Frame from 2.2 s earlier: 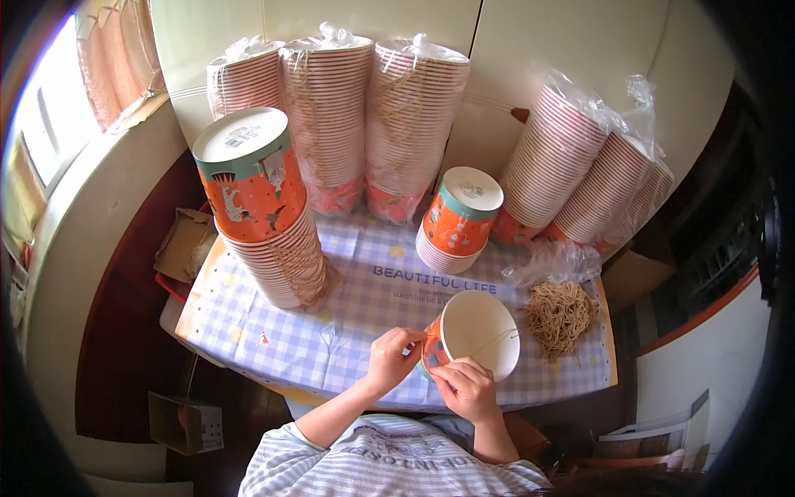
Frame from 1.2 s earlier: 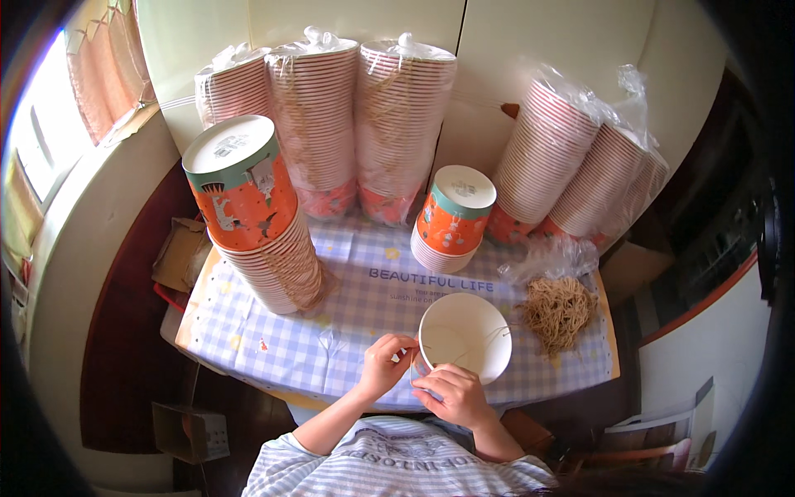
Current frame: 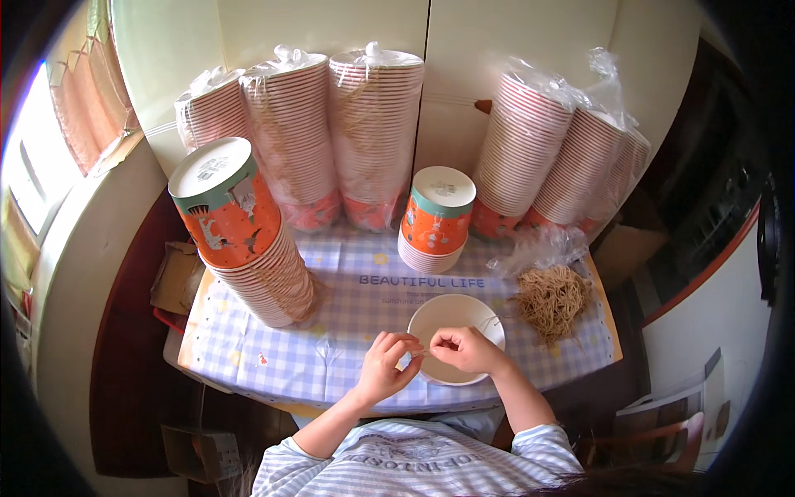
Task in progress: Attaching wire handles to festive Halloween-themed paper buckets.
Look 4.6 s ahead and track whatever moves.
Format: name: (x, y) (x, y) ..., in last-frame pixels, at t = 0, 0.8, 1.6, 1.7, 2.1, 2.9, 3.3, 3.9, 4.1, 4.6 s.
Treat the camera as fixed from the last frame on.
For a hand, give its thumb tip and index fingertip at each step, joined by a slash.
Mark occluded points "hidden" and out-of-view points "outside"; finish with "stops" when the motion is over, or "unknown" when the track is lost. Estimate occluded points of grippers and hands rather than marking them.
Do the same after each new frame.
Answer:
left hand: (419, 359)/(419, 348) (423, 348)/(418, 345) (423, 342)/(428, 339) (426, 345)/(430, 341) (419, 344)/(418, 340) (408, 343)/(408, 337) (410, 347)/(408, 338) (406, 345)/(405, 340) stops
right hand: (432, 350)/(433, 352) (437, 336)/(437, 339) (437, 336)/(436, 340) (437, 334)/(436, 338) (435, 336)/(434, 336) (424, 352)/(423, 340) (418, 350)/(416, 342) stops

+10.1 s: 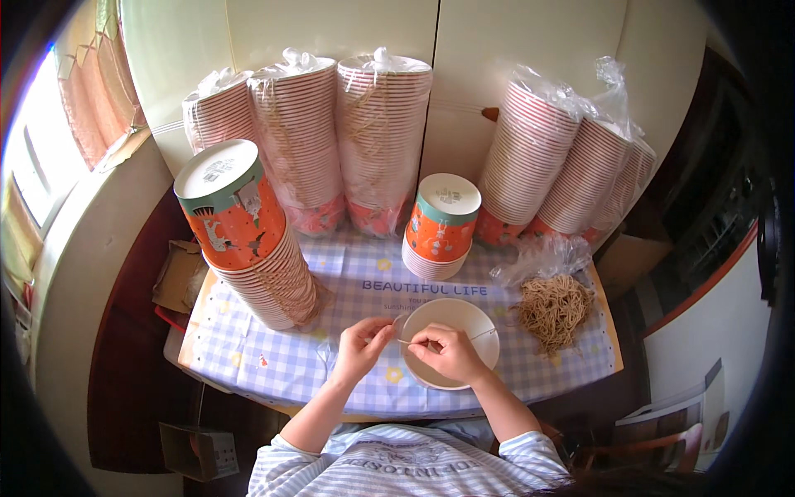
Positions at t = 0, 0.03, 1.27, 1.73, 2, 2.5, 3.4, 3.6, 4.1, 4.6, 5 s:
tan twine handle: (407, 343) (408, 343) (415, 341) (412, 346) (409, 341) (413, 343) (420, 349) (421, 343) (418, 345) (420, 345) (428, 349)
left hand: (392, 329)/(395, 321) (391, 328)/(392, 319) (411, 343)/(409, 342) (408, 343)/(406, 338) (409, 344)/(408, 337) (412, 348)/(404, 341) (415, 346)/(416, 345) (415, 345)/(416, 345) (414, 347)/(410, 344) (403, 347)/(398, 337) (417, 361)/(415, 356)
right hand: (413, 347)/(413, 344) (413, 346)/(414, 344) (418, 339)/(418, 338) (416, 352)/(418, 344) (415, 346)/(419, 338) (419, 345)/(418, 340) (422, 351)/(424, 344) (425, 346)/(423, 340) (424, 346)/(417, 343) (430, 342)/(428, 340) (434, 343)/(432, 341)

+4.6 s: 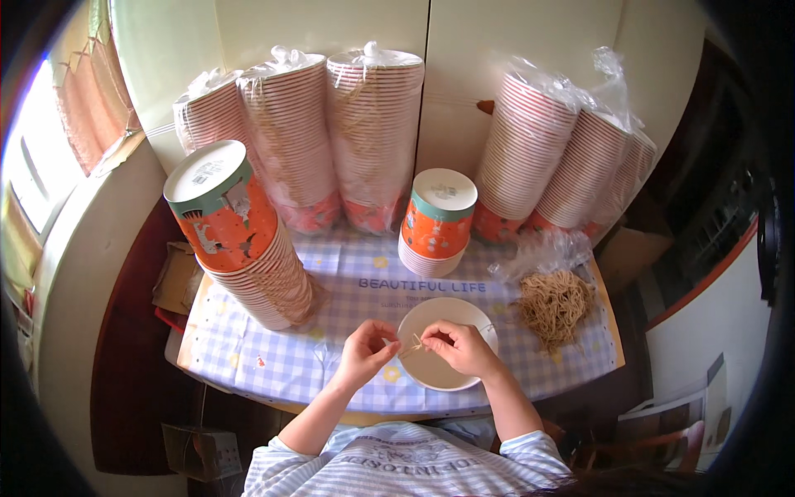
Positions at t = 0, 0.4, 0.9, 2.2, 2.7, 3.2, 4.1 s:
left hand: (398, 346)/(393, 336) (413, 361)/(411, 355) (407, 355)/(406, 352) (396, 358)/(396, 355) (404, 355)/(402, 349) (400, 346)/(399, 341) (387, 340)/(384, 339)
right hand: (426, 341)/(424, 339) (429, 342)/(428, 341) (427, 342)/(426, 340) (417, 350)/(416, 347) (418, 352)/(419, 348) (416, 357)/(417, 351) (419, 359)/(421, 355)

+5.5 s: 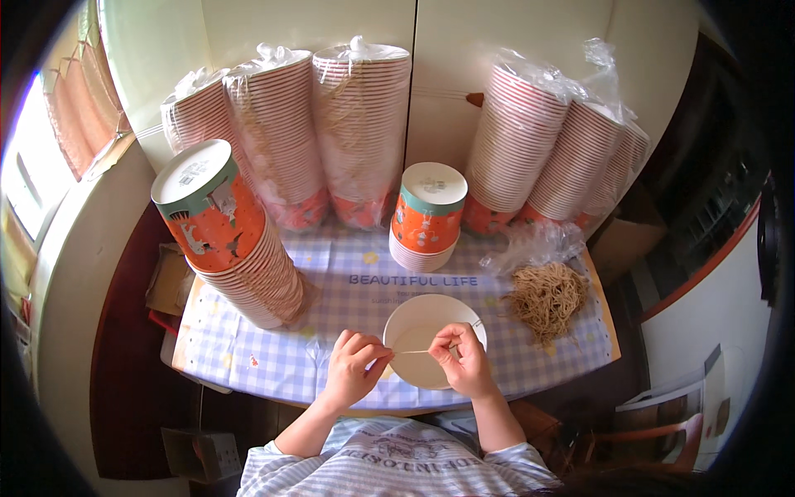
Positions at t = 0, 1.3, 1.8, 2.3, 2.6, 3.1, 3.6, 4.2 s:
orange Halloween paper bucket: (435, 340) (433, 318) (435, 320) (436, 322) (437, 323) (437, 319) (425, 315) (426, 317)
tan twine handle: (420, 352) (415, 376) (437, 371) (441, 373) (439, 375) (437, 365) (450, 363) (451, 366)
left hand: (389, 356)/(389, 353) (388, 364)/(388, 362) (391, 372)/(392, 365) (396, 375)/(398, 377) (393, 362)/(392, 365) (402, 359)/(403, 361) (405, 366)/(406, 367) (407, 368)/(413, 368)
right hand: (429, 351)/(438, 337) (426, 381)/(423, 382) (406, 390)/(403, 384) (404, 392)/(404, 387) (405, 398)/(405, 396) (434, 378)/(436, 373) (412, 389)/(418, 387) (412, 391)/(416, 390)

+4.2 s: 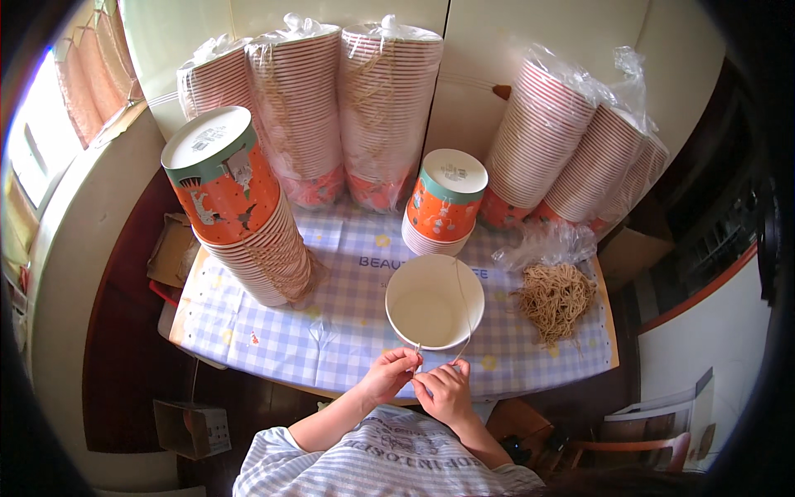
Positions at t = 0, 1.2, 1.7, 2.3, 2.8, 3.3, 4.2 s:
orange Halloween paper bucket: (435, 306) (433, 301) (430, 309) (374, 399) (298, 301) (222, 114) (239, 168)
tan twine handle: (456, 358) (456, 342) (448, 340) (346, 374) hidden hidden hidden
left hand: (411, 357)/(417, 357) (400, 336)/(404, 345) (358, 346)/(356, 338) (308, 393)/(309, 375) (201, 303)/(218, 287) (129, 163)/(140, 144) (218, 213)/(184, 175)
right hand: (415, 380)/(419, 380) (425, 375)/(434, 373) (453, 349)/(451, 344) (410, 371)/(405, 367) (359, 377)/(360, 313) (230, 93)/(254, 67) (248, 179)/(257, 117)

